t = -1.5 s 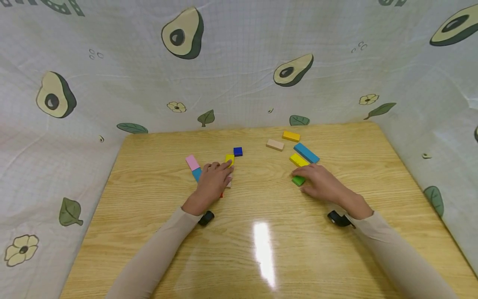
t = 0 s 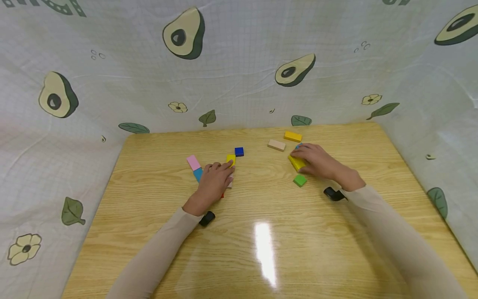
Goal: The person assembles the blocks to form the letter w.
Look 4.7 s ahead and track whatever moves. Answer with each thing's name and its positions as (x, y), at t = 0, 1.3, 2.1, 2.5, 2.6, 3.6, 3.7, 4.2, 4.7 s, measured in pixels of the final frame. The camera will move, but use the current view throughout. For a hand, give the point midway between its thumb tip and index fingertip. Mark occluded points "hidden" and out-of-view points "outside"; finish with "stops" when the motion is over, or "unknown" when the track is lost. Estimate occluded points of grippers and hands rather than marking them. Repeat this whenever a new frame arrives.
yellow rectangular block: (297, 163) (250, 163) stops
plain wooden rectangular block: (277, 145) (277, 145) (276, 145) (276, 145) (276, 145) (275, 147) (276, 147) (271, 152) (270, 159)
right hand: (298, 164) (248, 163) (266, 152) (279, 151) (280, 151) (276, 147) (276, 148) (273, 152) (271, 158)

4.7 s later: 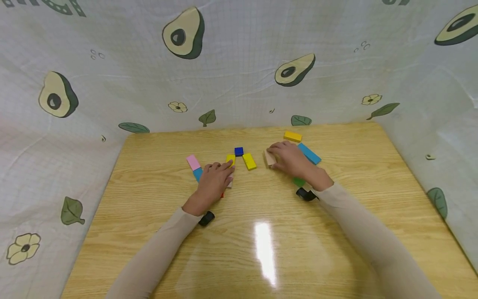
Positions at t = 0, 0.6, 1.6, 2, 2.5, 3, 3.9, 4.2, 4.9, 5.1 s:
plain wooden rectangular block: (270, 159) (265, 166) (260, 174) (259, 179) stops
green square block: (299, 182) (299, 182) (299, 182) (299, 182) (299, 182) (299, 182) (300, 182) (300, 182) (295, 182) (287, 183)
left hand: (235, 174) (235, 175) (235, 174) (235, 174) (234, 174) (234, 174) (239, 174) (251, 174) (256, 174) (256, 174)
right hand: (271, 158) (267, 167) (261, 177) (260, 181) (258, 182) (257, 181) (283, 178) (293, 179) (296, 185) (288, 186)

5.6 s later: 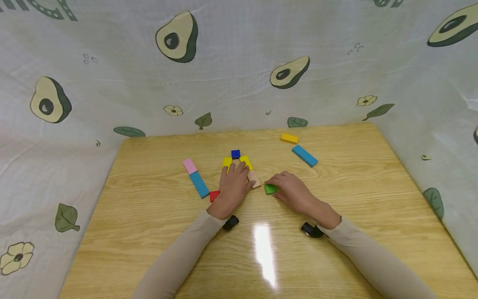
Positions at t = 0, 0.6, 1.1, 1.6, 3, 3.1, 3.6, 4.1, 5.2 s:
long light blue block: (305, 155) (305, 155) (305, 155) (303, 154) (295, 161) (295, 162) (285, 170) (278, 174) (275, 173)
right hand: (271, 191) (267, 192) (276, 180) (306, 162) (297, 161) (296, 161) (287, 170) (278, 176) (293, 151)

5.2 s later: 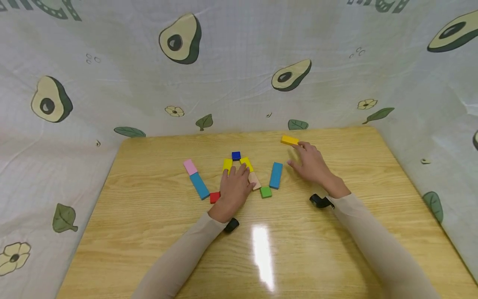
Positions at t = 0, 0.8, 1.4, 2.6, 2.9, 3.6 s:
orange-yellow rectangular block: (290, 141) (289, 142) (283, 143) (280, 153) stops
right hand: (294, 153) (296, 147) (287, 143) (282, 152) stops

